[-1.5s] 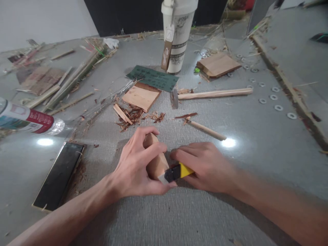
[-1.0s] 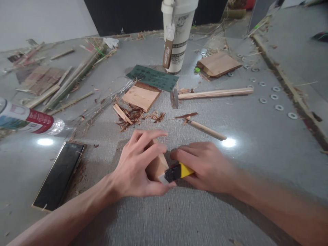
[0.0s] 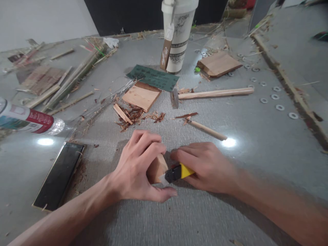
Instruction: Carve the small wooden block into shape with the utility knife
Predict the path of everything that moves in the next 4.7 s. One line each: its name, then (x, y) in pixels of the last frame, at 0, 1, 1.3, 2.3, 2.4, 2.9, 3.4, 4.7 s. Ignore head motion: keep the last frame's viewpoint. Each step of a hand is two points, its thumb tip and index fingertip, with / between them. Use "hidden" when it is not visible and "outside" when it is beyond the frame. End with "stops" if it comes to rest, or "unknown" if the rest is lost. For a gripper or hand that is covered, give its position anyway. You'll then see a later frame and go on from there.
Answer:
left hand: (180, 193)/(166, 155) (173, 178)/(169, 154) (173, 174)/(168, 153) (176, 178)/(164, 152) (177, 180)/(164, 152) (175, 180)/(163, 151) (174, 175)/(164, 151) (178, 189)/(161, 153)
right hand: (179, 168)/(178, 166) (172, 171)/(176, 166) (174, 168)/(177, 164) (175, 166)/(177, 162) (175, 166)/(176, 162) (174, 168)/(177, 165) (175, 167)/(176, 162) (171, 176)/(176, 171)

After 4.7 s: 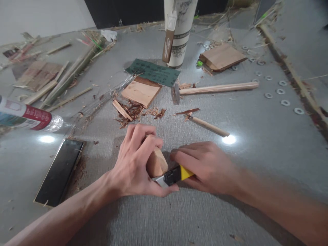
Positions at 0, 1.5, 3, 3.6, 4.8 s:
small wooden block: (156, 162) (152, 160) (151, 149) (137, 152) (143, 165)
yellow and black utility knife: (180, 173) (182, 167) (179, 159) (179, 158) (180, 152)
left hand: (179, 186)/(161, 150) (182, 183)/(156, 147) (181, 166)/(152, 141) (167, 167)/(139, 139) (168, 172)/(146, 154)
right hand: (172, 173)/(177, 167) (177, 165)/(179, 162) (173, 160)/(175, 158) (165, 173)/(171, 152) (169, 159)/(172, 154)

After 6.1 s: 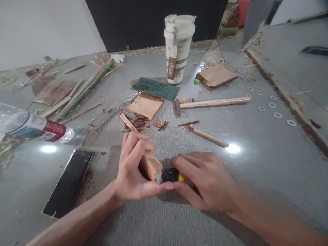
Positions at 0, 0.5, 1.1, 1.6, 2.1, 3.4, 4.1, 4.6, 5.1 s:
small wooden block: (151, 166) (157, 176) (153, 170) (150, 167) (148, 168) (146, 171) (151, 181) (149, 177) (156, 186)
yellow and black utility knife: (178, 176) (200, 159) (181, 181) (181, 177) (184, 172) (194, 159) (180, 186) (179, 183) (208, 147)
left hand: (177, 186)/(154, 157) (185, 199)/(157, 166) (182, 198)/(156, 159) (179, 192)/(154, 158) (176, 193)/(151, 160) (160, 170)/(153, 153) (177, 207)/(159, 174) (175, 191)/(155, 170) (182, 200)/(162, 179)
right hand: (169, 182)/(179, 178) (185, 161)/(190, 161) (171, 189)/(181, 184) (171, 184)/(181, 180) (174, 180)/(181, 172) (182, 162)/(187, 159) (169, 199)/(181, 186) (168, 189)/(179, 182) (192, 148)/(195, 146)

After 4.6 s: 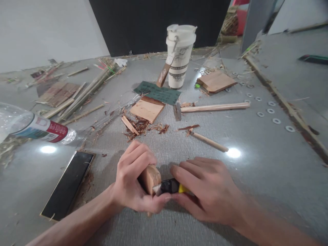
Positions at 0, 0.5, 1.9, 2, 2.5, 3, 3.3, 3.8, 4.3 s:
small wooden block: (150, 180) (157, 189) (152, 181) (152, 181) (152, 181) (153, 182) (155, 181) (153, 186) (154, 185)
yellow and black utility knife: (179, 187) (208, 151) (178, 181) (178, 181) (179, 176) (178, 168) stops
left hand: (176, 194)/(156, 173) (182, 204)/(162, 182) (181, 189)/(158, 166) (181, 188)/(158, 167) (178, 181)/(160, 160) (170, 162)/(163, 155) (166, 161)/(163, 156) (165, 162)/(161, 162) (167, 163)/(163, 161)
right hand: (168, 192)/(179, 185) (192, 152)/(196, 150) (168, 186)/(179, 181) (169, 186)/(179, 182) (169, 179)/(174, 176) (169, 173)/(177, 172) (171, 173)/(177, 170) stops

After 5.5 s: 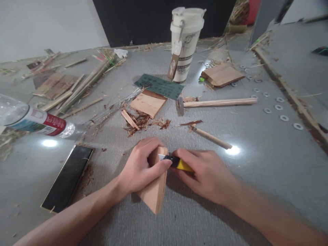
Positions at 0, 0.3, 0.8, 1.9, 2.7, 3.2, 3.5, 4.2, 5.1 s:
small wooden block: (155, 181) (155, 181) (155, 181) (156, 181) (157, 183) (153, 185) stops
left hand: (169, 158)/(165, 157) (170, 157)/(165, 157) (169, 157)/(164, 156) (170, 159)/(164, 157) (169, 159)/(165, 160) (171, 163)/(160, 161) (172, 168)/(162, 162) (170, 167)/(164, 162) (171, 165)/(164, 164)

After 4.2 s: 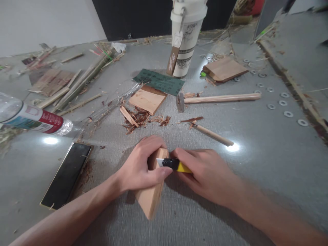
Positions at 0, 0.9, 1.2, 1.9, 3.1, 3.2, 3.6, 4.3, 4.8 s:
small wooden block: (151, 184) (153, 184) (153, 185) (153, 187) (150, 192) stops
yellow and black utility knife: (178, 165) (179, 164) (179, 164) (179, 166) (178, 172) stops
left hand: (170, 164)/(164, 159) (171, 162)/(164, 162) (172, 163)/(164, 161) (175, 171)/(165, 162) (170, 175)/(164, 166) (170, 174)/(164, 166) (170, 176)/(163, 168) stops

